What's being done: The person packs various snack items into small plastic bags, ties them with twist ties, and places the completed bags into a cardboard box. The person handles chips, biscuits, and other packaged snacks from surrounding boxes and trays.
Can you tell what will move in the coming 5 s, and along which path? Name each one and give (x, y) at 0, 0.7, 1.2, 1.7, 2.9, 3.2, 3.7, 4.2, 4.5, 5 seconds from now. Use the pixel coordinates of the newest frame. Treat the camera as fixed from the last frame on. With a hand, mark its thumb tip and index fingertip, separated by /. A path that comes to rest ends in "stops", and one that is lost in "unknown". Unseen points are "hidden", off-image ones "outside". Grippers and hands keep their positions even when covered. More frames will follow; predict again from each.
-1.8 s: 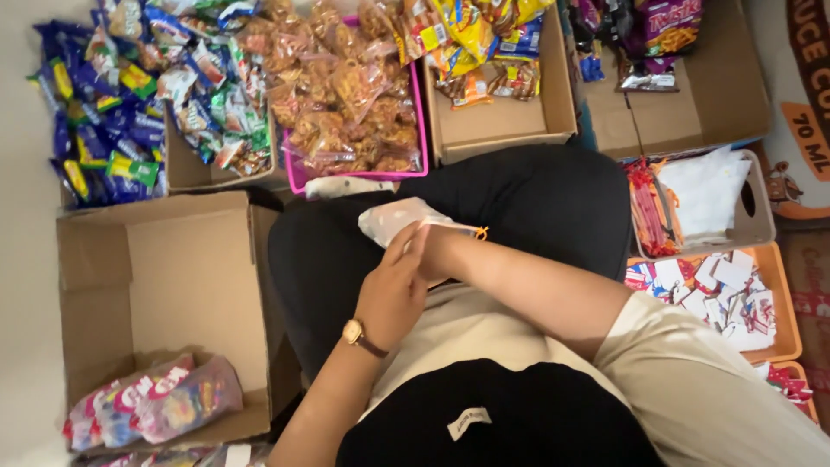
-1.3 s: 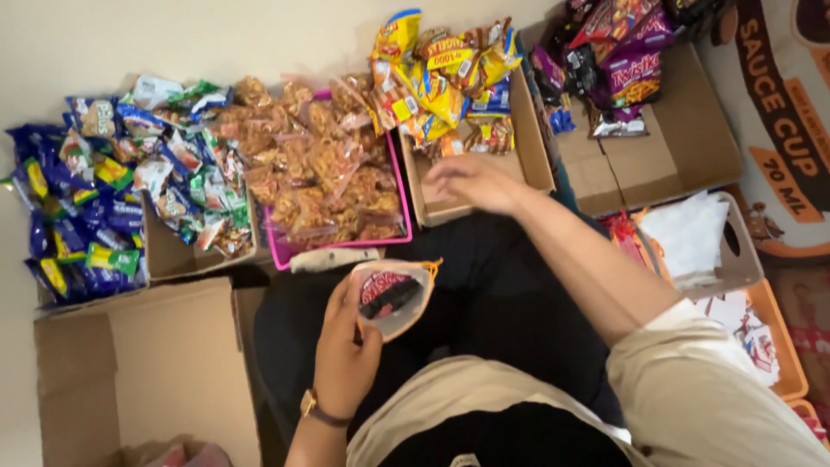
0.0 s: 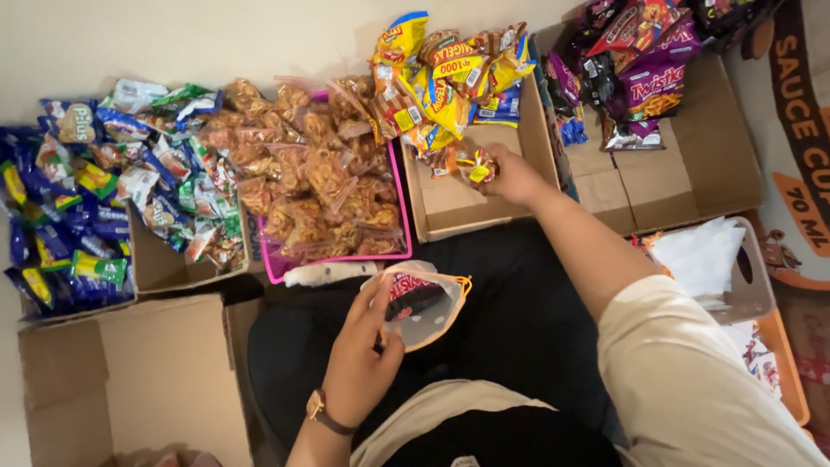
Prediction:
translucent pouch with orange drawstring: (419, 306) (409, 397) (373, 384) (357, 384) (361, 359) (350, 364) (246, 360) (233, 338) (220, 331) (220, 335)
dark Twistko snack packet: (412, 296) (388, 343) (368, 379) (366, 379) (350, 361) (347, 357) (244, 350) hidden hidden hidden
brown and yellow snack packet: (472, 165) (398, 413) (377, 409) (363, 410) (366, 394) (349, 394) (236, 392) (222, 359) (206, 350) (206, 355)
white, green and brown snack packet: hidden hidden hidden hidden hidden hidden hidden (204, 236) (204, 236) (177, 244)
left hand: (394, 329)/(392, 274) (391, 398)/(379, 337) (373, 417)/(355, 367) (366, 421)/(347, 375) (340, 428)/(350, 400) (328, 400)/(332, 377) (215, 396)/(224, 364) (167, 308)/(167, 298) (229, 251)/(228, 243) (181, 255)/(164, 249)
right hand: (478, 191)/(482, 153) (420, 408)/(379, 359) (414, 389)/(388, 369) (389, 398)/(387, 398) (409, 375)/(401, 373) (394, 367)/(372, 353) (292, 351)/(261, 338) (268, 328)/(240, 311) (254, 320)/(228, 298) (253, 330)/(227, 305)

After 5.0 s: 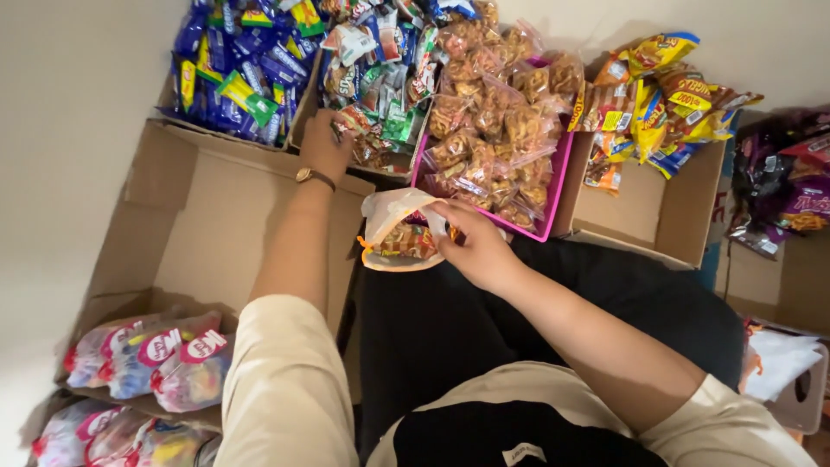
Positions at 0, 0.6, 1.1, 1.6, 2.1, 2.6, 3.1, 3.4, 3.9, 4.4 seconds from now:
translucent pouch with orange drawstring: (403, 230) (414, 292) (430, 356) (434, 345) (445, 324) (452, 304) (424, 296) (381, 268) (364, 225) (370, 224)
brown and yellow snack packet: (406, 241) hidden hidden hidden hidden (450, 330) (426, 310) (383, 282) (365, 238) (372, 238)
white, green and brown snack packet: (350, 125) (392, 322) (429, 359) (423, 342) (430, 321) (437, 300) (406, 293) hidden hidden hidden
left hand: (352, 137)/(342, 122) (375, 339)/(354, 307) (403, 365)/(415, 354) (415, 349)/(415, 331) (416, 348)/(441, 315) (413, 335)/(419, 305) (379, 315)/(396, 296) (295, 195)/(296, 177) (314, 101)/(310, 114) (287, 118)/(279, 109)
right hand: (436, 241)/(427, 205) (439, 313)/(427, 269) (449, 384)/(429, 335) (469, 366)/(449, 335) (478, 357)/(463, 326) (483, 327)/(463, 312) (457, 319)/(443, 265) (424, 283)/(411, 226) (402, 247)/(393, 184) (408, 248)/(403, 186)

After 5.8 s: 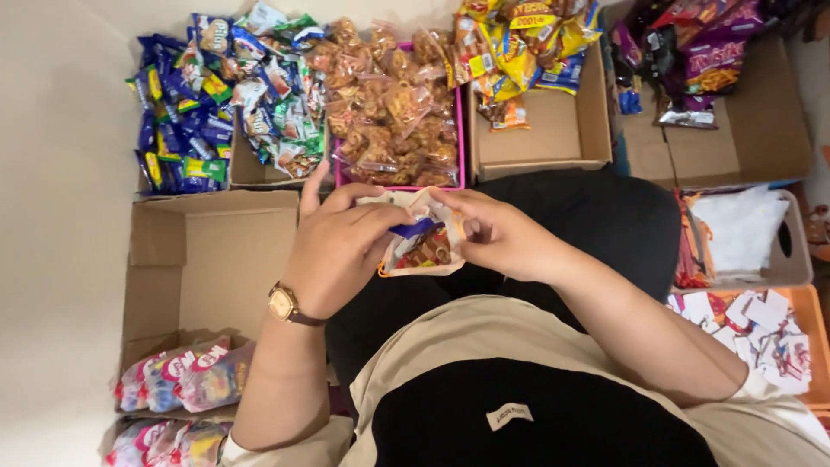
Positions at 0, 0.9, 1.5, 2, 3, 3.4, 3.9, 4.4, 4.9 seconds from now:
translucent pouch with orange drawstring: (420, 235) (637, 210) (679, 204) (665, 207) (641, 222) (652, 225) (683, 244) (681, 252) (679, 250)
brown and yellow snack packet: (425, 250) (633, 226) hidden hidden hidden hidden hidden hidden hidden
white, green and brown snack packet: hidden (617, 205) (662, 190) hidden hidden hidden hidden hidden hidden
small blue snack packet: (412, 228) (654, 191) (712, 196) (688, 200) hidden hidden (698, 232) (698, 241) (697, 239)
red and white paper tag: hidden hidden hidden hidden hidden hidden (676, 320) (770, 285) (762, 233)
left hand: (396, 232)/(412, 223) (592, 221)/(611, 207) (614, 181)/(602, 168) (619, 212)/(631, 183) (596, 194)/(599, 194) (626, 196)/(622, 201) (656, 216)/(650, 219) (652, 224)/(648, 227) (650, 225)/(648, 228)
right hand: (456, 246)/(431, 192) (669, 233)/(678, 173) (773, 200)/(775, 181) (757, 199)/(773, 173) (788, 219)/(779, 209) (669, 317)/(671, 308) (665, 320)/(670, 321) (774, 285)/(767, 270) (768, 241)/(762, 223)

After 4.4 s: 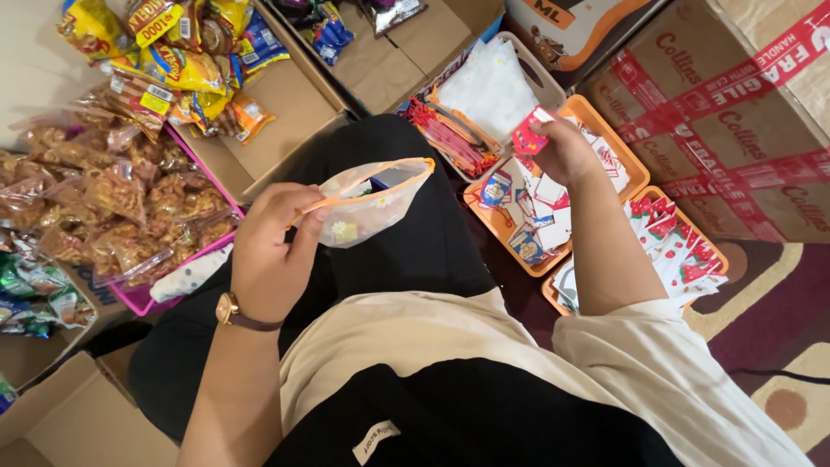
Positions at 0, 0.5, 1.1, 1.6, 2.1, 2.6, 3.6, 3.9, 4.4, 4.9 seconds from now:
translucent pouch with orange drawstring: (370, 205) (366, 205) (361, 203) (351, 209) (346, 201) (344, 191) (315, 243) (302, 219) (337, 272) (319, 268)
red and white paper tag: (530, 132) (474, 106) (431, 171) hidden hidden hidden hidden hidden hidden hidden
left hand: (321, 202)/(323, 204) (322, 203)/(324, 205) (313, 206)/(316, 208) (304, 212)/(304, 204) (240, 243)/(237, 240) (181, 240)/(202, 252) (234, 185)/(259, 171) (218, 208)/(235, 191) (264, 218)/(263, 160) (325, 245)/(323, 179)
right hand: (531, 131)/(522, 120) (477, 112)/(472, 94) (447, 166)/(417, 107) (421, 149)/(416, 141) (449, 100)/(447, 84) (493, 81)/(492, 61) (313, 216)/(305, 210) (322, 180)/(308, 180) (306, 232)/(322, 243) (327, 246)/(352, 258)

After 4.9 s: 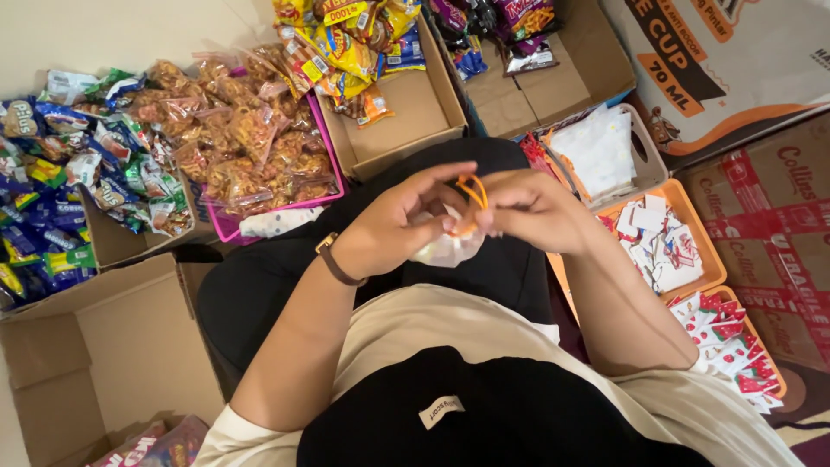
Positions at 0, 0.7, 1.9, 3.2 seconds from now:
translucent pouch with orange drawstring: (446, 239) (464, 240) (487, 222) (430, 213)
left hand: (452, 222)/(472, 168) (468, 213)/(479, 170) (459, 204)/(469, 211) (414, 204)/(416, 171)
right hand: (470, 219)/(484, 237) (485, 215)/(487, 213) (488, 196)/(485, 202) (479, 244)/(474, 152)

